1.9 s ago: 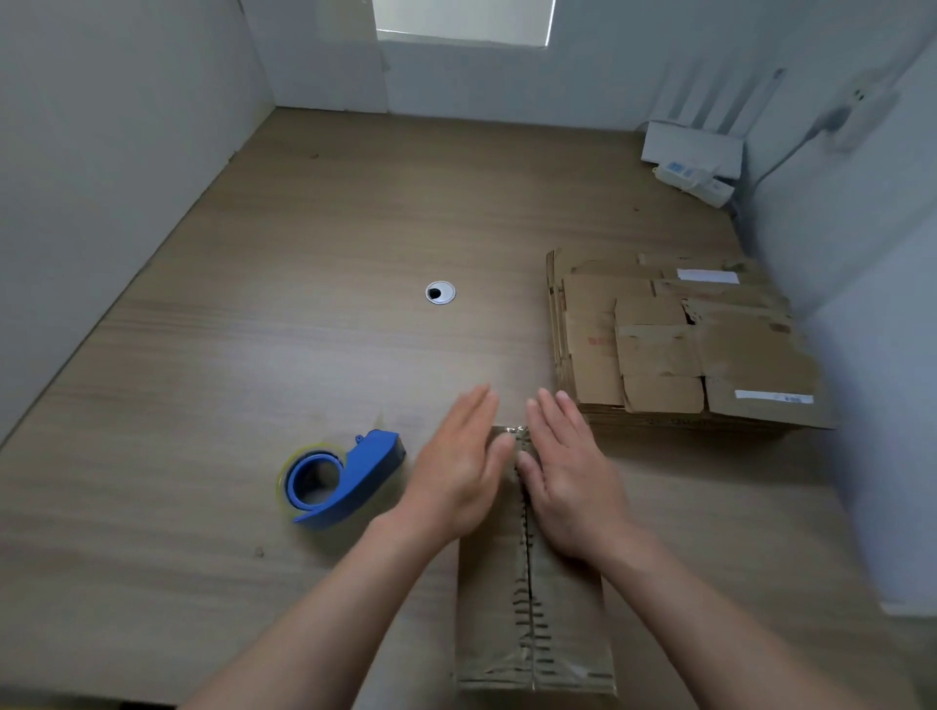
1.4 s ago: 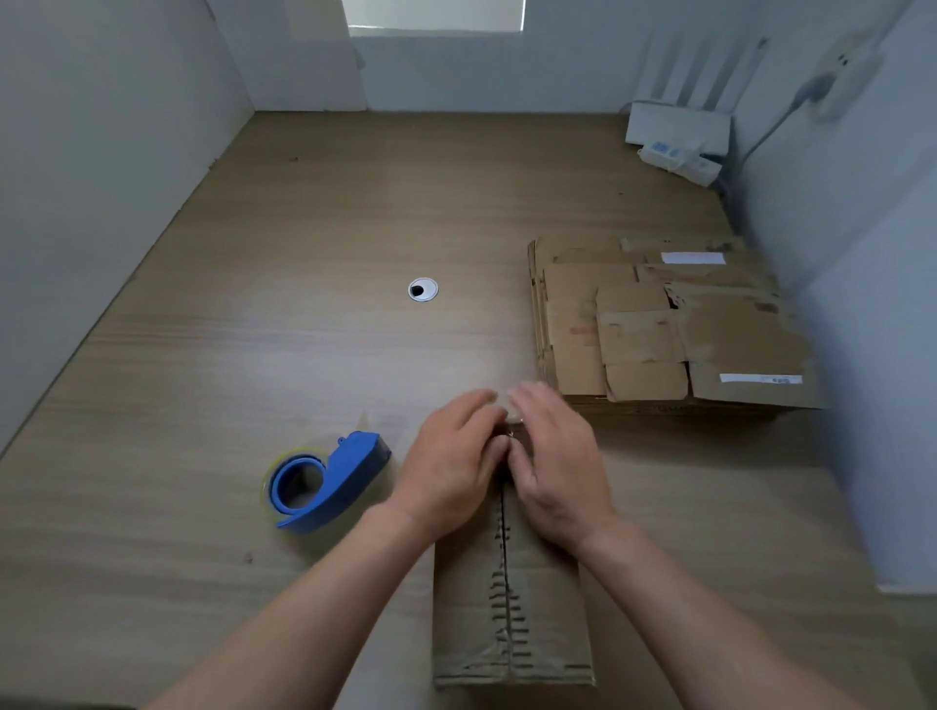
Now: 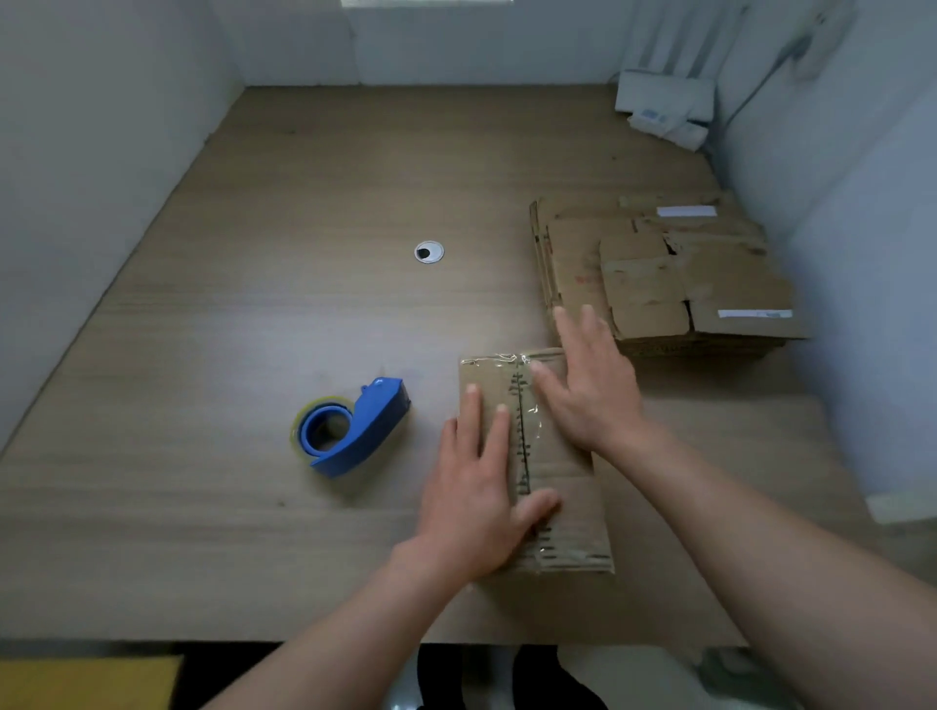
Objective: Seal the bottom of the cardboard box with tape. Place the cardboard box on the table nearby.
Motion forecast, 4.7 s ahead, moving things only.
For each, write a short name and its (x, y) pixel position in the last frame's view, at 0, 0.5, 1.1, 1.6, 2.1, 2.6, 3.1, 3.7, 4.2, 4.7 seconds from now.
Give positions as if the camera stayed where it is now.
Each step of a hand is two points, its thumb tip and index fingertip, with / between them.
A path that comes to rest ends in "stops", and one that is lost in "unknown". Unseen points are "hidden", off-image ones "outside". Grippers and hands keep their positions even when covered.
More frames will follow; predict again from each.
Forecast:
long brown cardboard box: (533, 463) (535, 455) (551, 463) (520, 454) (529, 446) (526, 432) (535, 445) (541, 468) (494, 428) (364, 417)
left hand: (557, 485)/(502, 396) (538, 534)/(467, 433) (444, 425)/(486, 432) (579, 627)/(496, 492) (515, 534)/(536, 547) (471, 471)/(461, 453) (483, 465)/(445, 474) (470, 552)/(501, 517) (448, 558)/(471, 568) outside
right hand: (529, 363)/(554, 312) (584, 406)/(562, 441) (699, 449)/(604, 462) (578, 617)/(606, 477) (598, 504)/(659, 424) (665, 485)/(669, 373) (636, 399)/(638, 424) (646, 378)/(657, 419) (617, 558)/(592, 448) (430, 675)/(397, 539)

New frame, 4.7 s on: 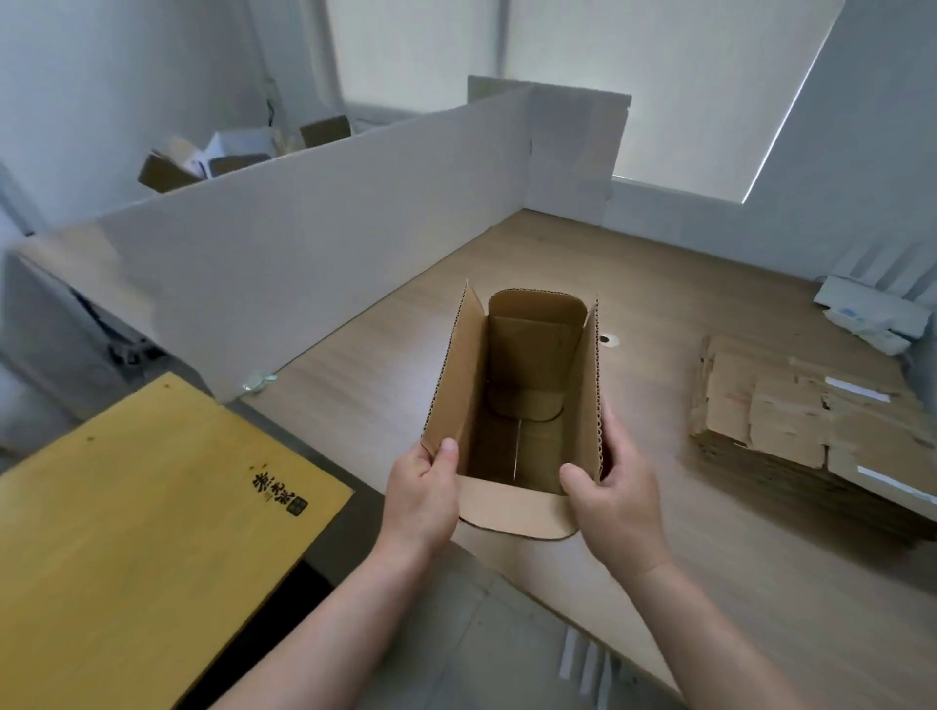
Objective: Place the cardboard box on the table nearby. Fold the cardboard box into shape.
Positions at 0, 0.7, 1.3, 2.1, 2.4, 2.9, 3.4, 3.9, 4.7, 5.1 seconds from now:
long brown cardboard box: (521, 413) (205, 456) (138, 454) (160, 422) (167, 417) (165, 407) (165, 407) (165, 407) hidden hidden
left hand: (445, 432)/(459, 452) outside outside (70, 408)/(20, 370) (78, 397)/(19, 372) (69, 387)/(31, 363) (276, 382)/(264, 351) (607, 404)/(591, 376) (797, 464)/(791, 410) (789, 471)/(797, 417)
right hand: (565, 467)/(584, 387) (93, 499)/(43, 415) (80, 431)/(27, 360) (150, 361)/(105, 351) (138, 362)/(121, 351) (125, 360)/(134, 340) (319, 373)/(331, 350) (659, 429)/(665, 411) (858, 500)/(885, 459) (868, 525)/(936, 486)

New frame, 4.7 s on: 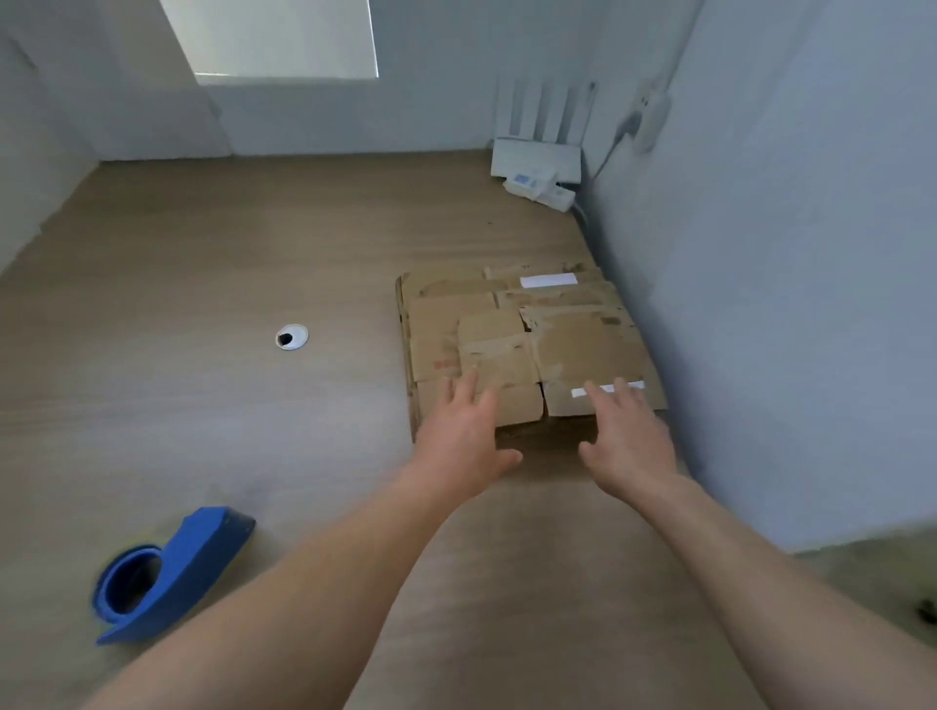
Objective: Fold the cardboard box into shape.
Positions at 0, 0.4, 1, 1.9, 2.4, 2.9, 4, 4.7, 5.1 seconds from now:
small cardboard box with white label strip: (556, 363) (551, 364) (561, 387) (432, 570) (438, 555) (438, 547) (421, 646) (411, 625) (420, 637)
left hand: (521, 449)/(495, 376) (523, 432)/(510, 360) (484, 415)/(490, 397) (423, 632)/(403, 575) (404, 590)/(371, 508) (372, 536)/(343, 515) (363, 677)/(346, 610) (336, 701)/(335, 611) outside/(338, 659)
right hand: (586, 441)/(592, 379) (603, 441)/(636, 369) (639, 396)/(626, 366) (487, 574)/(497, 482) (466, 554)/(497, 443) (478, 505)/(508, 464) (484, 648)/(507, 632) (449, 700)/(471, 671) (474, 694)/(495, 627)

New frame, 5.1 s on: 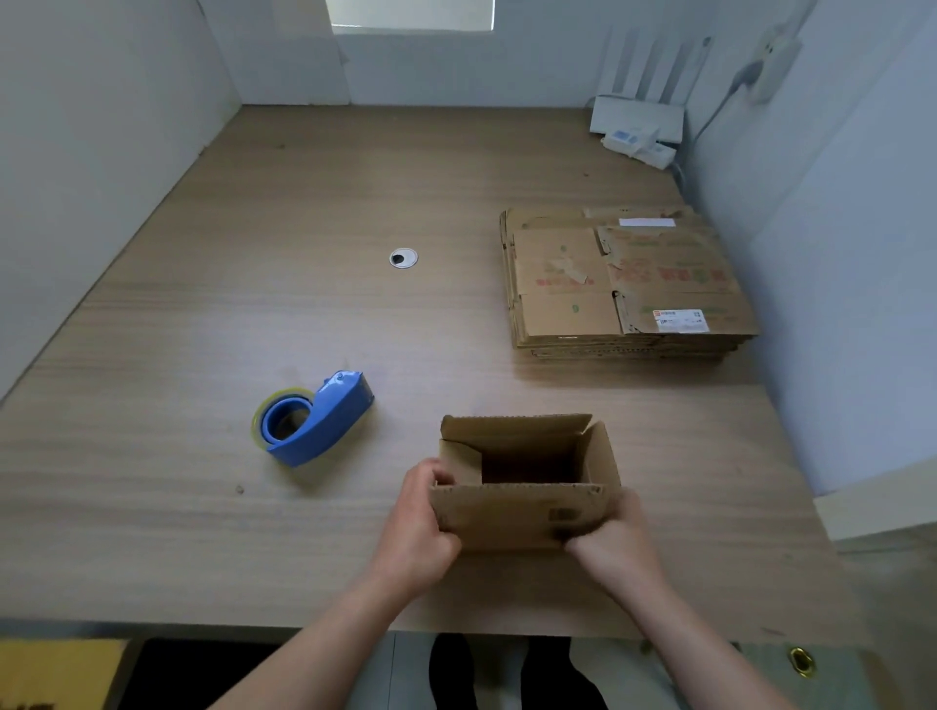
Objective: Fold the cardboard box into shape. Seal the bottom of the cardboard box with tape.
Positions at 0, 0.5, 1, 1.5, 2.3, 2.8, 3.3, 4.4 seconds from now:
blue tape dispenser: (313, 417) (313, 417) (313, 417) (319, 412) (429, 399) (495, 449) (497, 451) (476, 450)
small cardboard box with white label strip: (524, 482) (511, 479) (504, 487) (497, 464) (499, 465) (528, 489) stops
left hand: (457, 535)/(456, 486) (485, 526)/(427, 424) (473, 483)/(466, 478) (345, 438)/(303, 411) (413, 433)/(404, 424) (474, 483)/(470, 459) (476, 485)/(473, 462) (462, 447)/(437, 444)
right hand: (563, 542)/(584, 495) (553, 521)/(556, 489) (547, 477)/(542, 448) (540, 450)/(543, 435) (538, 445)/(542, 437) (570, 449)/(569, 411) (567, 436)/(563, 436) (598, 444)/(588, 456)

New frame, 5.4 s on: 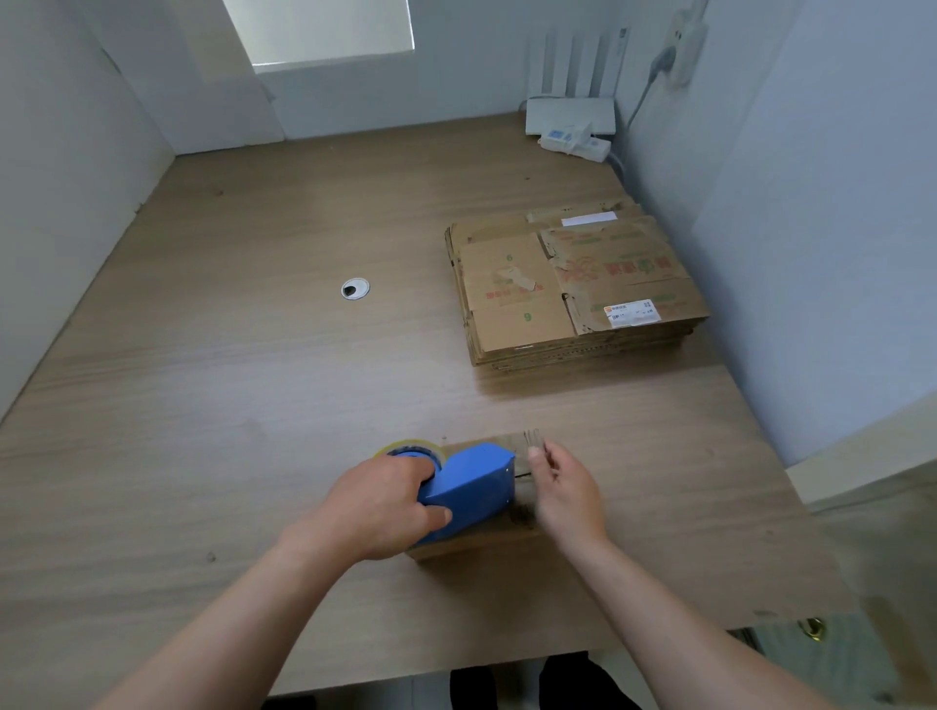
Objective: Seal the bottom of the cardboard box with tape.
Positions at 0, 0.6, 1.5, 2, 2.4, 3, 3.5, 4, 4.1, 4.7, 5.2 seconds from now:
blue tape dispenser: (454, 489) (334, 532) (294, 573) (290, 561) (297, 562) (316, 545) (313, 544) (314, 546) (314, 547) (310, 538) (317, 539)
small cardboard box with white label strip: (495, 512) (471, 505) (455, 512) stops
left hand: (451, 502)/(432, 493) (318, 526)/(298, 542) (280, 566)/(282, 578) (278, 552)/(283, 561) (287, 554)/(296, 561) (314, 530)/(303, 541) (313, 529)/(302, 540) (316, 530)/(304, 540) (316, 530)/(304, 542) (317, 519)/(302, 529) (333, 508)/(299, 521)
right hand: (537, 446)/(529, 444) (529, 455)/(522, 461) (511, 475)/(490, 463) (478, 535)/(496, 472) (478, 522)/(494, 473) (481, 525)/(490, 464) (511, 557)/(492, 463) (488, 561)/(474, 449) (485, 561)/(473, 450) (467, 561)/(470, 450) (470, 564)/(471, 454)

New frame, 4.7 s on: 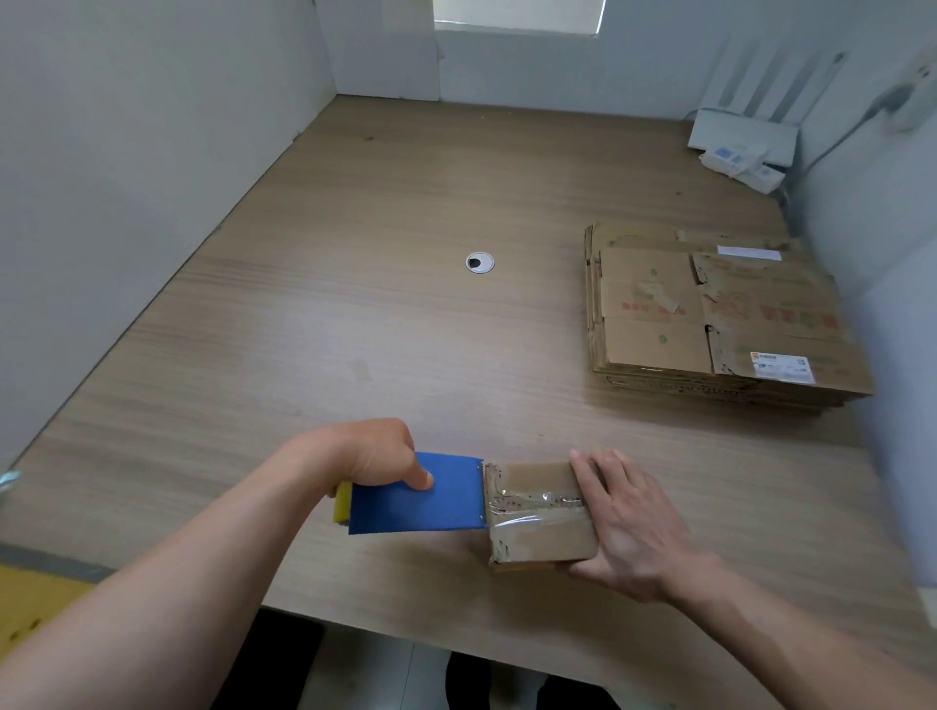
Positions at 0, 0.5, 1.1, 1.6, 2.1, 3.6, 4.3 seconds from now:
blue tape dispenser: (414, 493) (426, 497) (405, 503) (394, 504) (407, 507) (388, 489) (532, 483)
small cardboard box with white label strip: (549, 514) (551, 513) (549, 514) (547, 515) (547, 514) (584, 550) (606, 569)
left hand: (428, 479)/(406, 482) (444, 473)/(415, 476) (415, 483)/(393, 492) (391, 494)/(383, 502) (429, 486)/(404, 483) (369, 477)/(349, 502) (514, 473)/(481, 471)
right hand: (555, 568)/(576, 457) (558, 571)/(577, 462) (554, 569)/(575, 457) (556, 570)/(576, 460) (553, 568)/(576, 459) (520, 469)/(552, 462) (610, 454)/(575, 458)

